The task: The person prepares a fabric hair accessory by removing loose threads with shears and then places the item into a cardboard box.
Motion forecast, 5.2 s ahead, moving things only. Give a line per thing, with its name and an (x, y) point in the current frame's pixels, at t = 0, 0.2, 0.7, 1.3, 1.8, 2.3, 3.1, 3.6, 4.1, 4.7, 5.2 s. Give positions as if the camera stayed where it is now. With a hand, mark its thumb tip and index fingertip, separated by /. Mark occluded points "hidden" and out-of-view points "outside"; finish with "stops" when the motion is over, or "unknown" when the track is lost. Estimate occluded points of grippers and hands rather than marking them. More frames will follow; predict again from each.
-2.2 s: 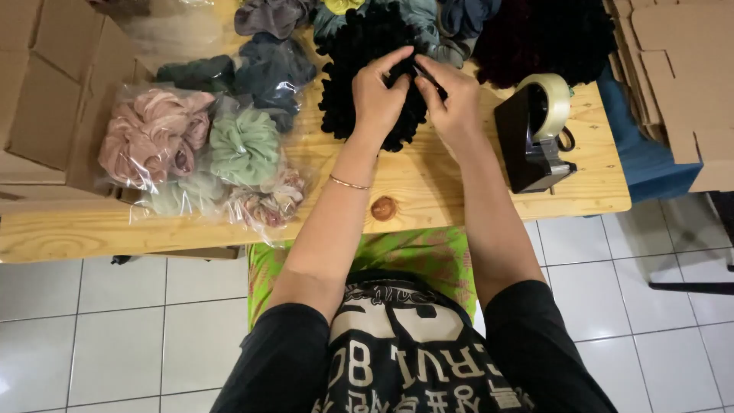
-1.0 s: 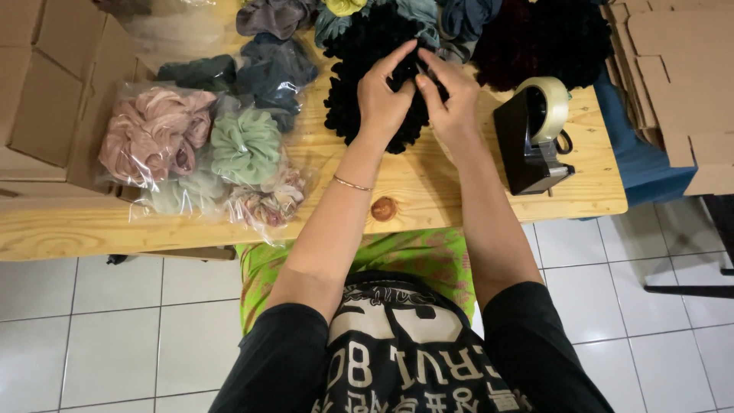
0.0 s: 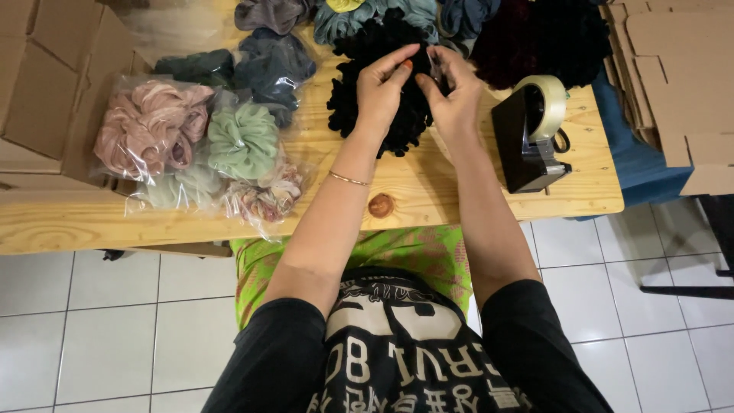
large black ruffled scrunchie: (378, 83) (375, 82) (375, 79) (383, 82) (377, 78) (381, 79) (387, 82) (389, 83) (384, 86) (388, 88) (396, 93)
small metal thread shears: (436, 69) (436, 75) (432, 73) (445, 70) (434, 72) (433, 71) (445, 71) (457, 67) (440, 71) (449, 69) (461, 72)
left hand: (410, 65)/(417, 46) (393, 57)/(398, 41) (408, 69)/(411, 45) (408, 66)/(406, 34) (403, 56)/(401, 51) (418, 69)/(416, 41) (422, 80)/(421, 42) (424, 82)/(424, 45) (416, 63)/(413, 49) (408, 70)/(420, 47) (429, 74)/(428, 72)
right hand: (419, 75)/(431, 49) (417, 81)/(423, 56) (426, 70)/(423, 55) (436, 64)/(431, 52) (426, 73)/(417, 58) (425, 69)/(426, 53) (437, 65)/(434, 53) (449, 58)/(446, 45) (432, 70)/(428, 54) (430, 72)/(442, 50) (435, 68)/(448, 55)

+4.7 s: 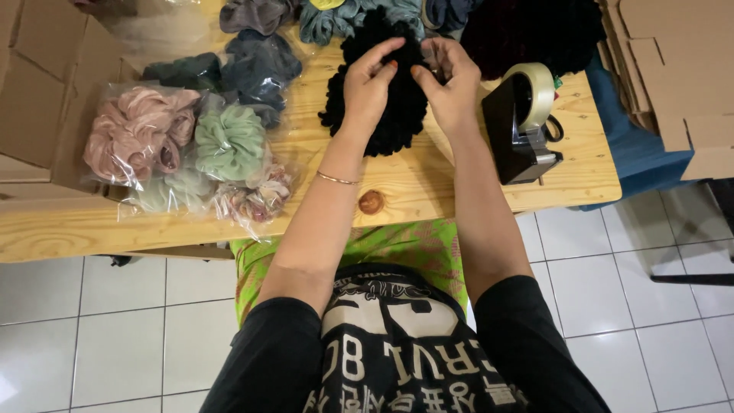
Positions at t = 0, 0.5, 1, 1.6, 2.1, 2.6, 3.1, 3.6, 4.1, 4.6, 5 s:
small metal thread shears: (435, 63) (446, 65) (446, 62) (429, 67) (433, 66) (433, 68) (432, 59) (450, 56) (431, 68) (438, 61) (428, 71)
left hand: (394, 66)/(405, 42) (414, 69)/(413, 67) (419, 79)/(419, 63) (405, 69)/(400, 33) (409, 70)/(405, 39) (399, 69)/(400, 52) (410, 79)/(398, 76) (407, 66)/(403, 46) (406, 78)/(404, 36) (408, 78)/(410, 40) (390, 59)/(396, 47)
right hand: (416, 67)/(426, 44) (420, 63)/(433, 48) (432, 58)/(434, 48) (418, 65)/(416, 47) (427, 60)/(421, 44) (414, 72)/(423, 57) (414, 61)/(424, 39) (438, 49)/(436, 31) (419, 63)/(413, 52) (415, 61)/(428, 36) (405, 83)/(415, 64)

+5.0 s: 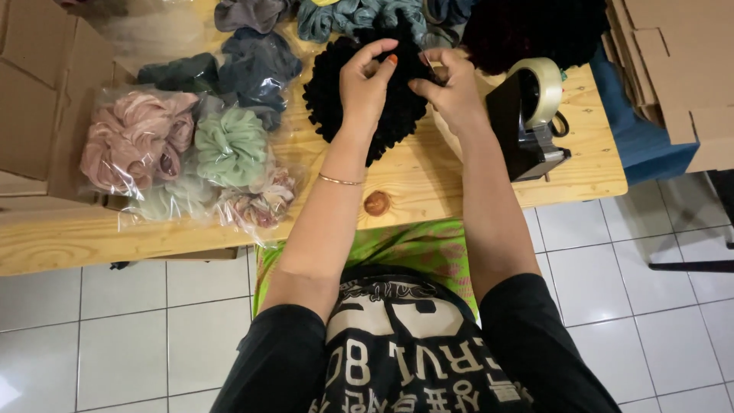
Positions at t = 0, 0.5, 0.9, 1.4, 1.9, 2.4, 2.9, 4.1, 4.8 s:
small metal thread shears: (432, 69) (441, 62) (460, 60) (455, 59) (429, 67) (438, 60) (439, 64) (434, 61) (422, 75)
left hand: (394, 57)/(400, 46) (408, 67)/(416, 57) (412, 73)/(410, 49) (396, 69)/(392, 46) (401, 71)/(400, 46) (407, 74)/(406, 47) (410, 71)/(414, 51) (399, 74)/(406, 50) (417, 64)/(412, 73)
right hand: (409, 82)/(418, 62) (428, 54)/(431, 51) (444, 49)/(443, 49) (444, 50)/(439, 39) (418, 63)/(416, 47) (430, 55)/(426, 37) (422, 60)/(428, 35) (435, 54)/(420, 37) (428, 55)/(428, 66)

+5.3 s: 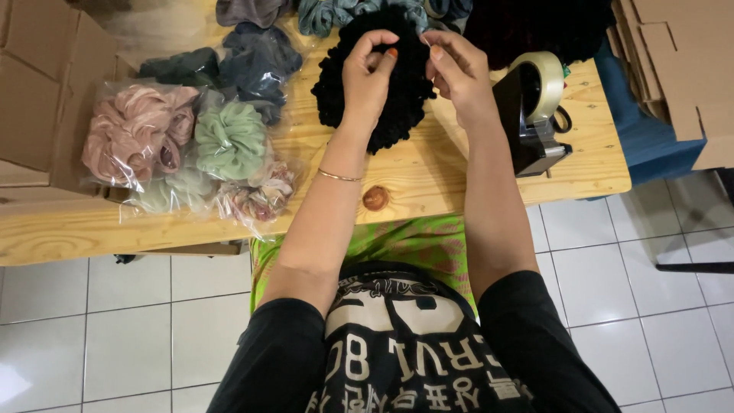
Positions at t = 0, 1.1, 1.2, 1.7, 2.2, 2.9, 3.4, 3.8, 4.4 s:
large black ruffled scrunchie: (374, 79) (375, 76) (377, 74) (369, 74) (380, 74) (392, 75) (365, 72) (366, 73) (371, 76)
small metal thread shears: (435, 50) (435, 65) (431, 59) (424, 68) (438, 58) (449, 50) (422, 63) (415, 62) (449, 50)
left hand: (393, 50)/(398, 45) (396, 51)/(392, 41) (395, 51)/(395, 44) (397, 56)/(402, 47) (409, 66)/(411, 38) (410, 75)/(421, 33) (406, 67)/(398, 32) (405, 69)/(403, 35) (399, 53)/(400, 32)
right hand: (433, 49)/(421, 37) (398, 69)/(416, 32) (411, 57)/(414, 46) (410, 68)/(402, 46) (416, 55)/(422, 44) (435, 45)/(430, 40) (410, 61)/(407, 41) (406, 62)/(402, 42) (448, 42)/(439, 24)

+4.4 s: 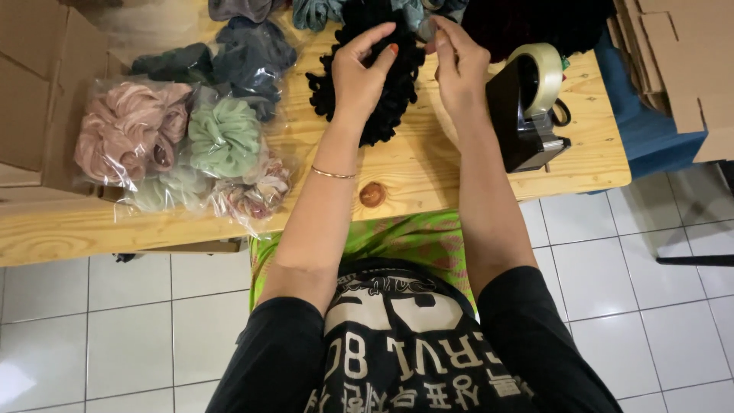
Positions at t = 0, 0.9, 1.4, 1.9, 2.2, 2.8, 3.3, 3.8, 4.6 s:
large black ruffled scrunchie: (366, 71) (342, 66) (342, 65) (348, 68) (356, 71) (358, 72) (362, 70) (372, 72) (371, 75)
small metal thread shears: (444, 44) (447, 37) (413, 71) (447, 59) (426, 53) (414, 56) (414, 55) (432, 51) (445, 53)
left hand: (393, 47)/(395, 25) (349, 22)/(351, 14) (351, 24)/(352, 14) (364, 34)/(363, 16) (387, 52)/(390, 26) (394, 58)/(400, 27) (383, 36)/(393, 26) (391, 42)/(389, 23) (398, 58)/(363, 2)
right hand: (443, 35)/(433, 17) (451, 40)/(431, 35) (406, 86)/(391, 87) (444, 58)/(442, 38) (427, 43)/(408, 72) (408, 55)/(401, 34) (408, 53)/(399, 37) (413, 47)/(415, 24) (421, 42)/(426, 24)

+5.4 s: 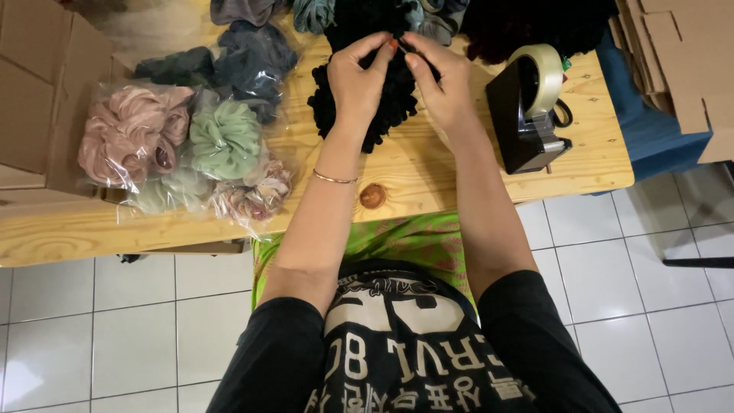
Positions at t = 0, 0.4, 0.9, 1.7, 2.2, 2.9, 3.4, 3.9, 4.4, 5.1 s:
small metal thread shears: (417, 56) (417, 59) (423, 62) (434, 55) (421, 67) (417, 53) (429, 58) (424, 53) (418, 50) (414, 56)
left hand: (392, 45)/(393, 35) (386, 58)/(391, 26) (388, 66)/(394, 21) (392, 67)/(400, 24) (388, 65)/(391, 20) (397, 51)/(397, 31) (391, 50)/(393, 30) (389, 49)/(391, 25) (398, 57)/(397, 29) (398, 58)/(398, 26)
right hand: (410, 56)/(405, 36) (408, 57)/(401, 36) (414, 56)/(406, 40) (424, 46)/(415, 29) (408, 61)/(395, 48) (411, 53)/(406, 29) (420, 49)/(406, 43) (419, 53)/(410, 33) (414, 51)/(409, 26) (407, 52)/(400, 32)

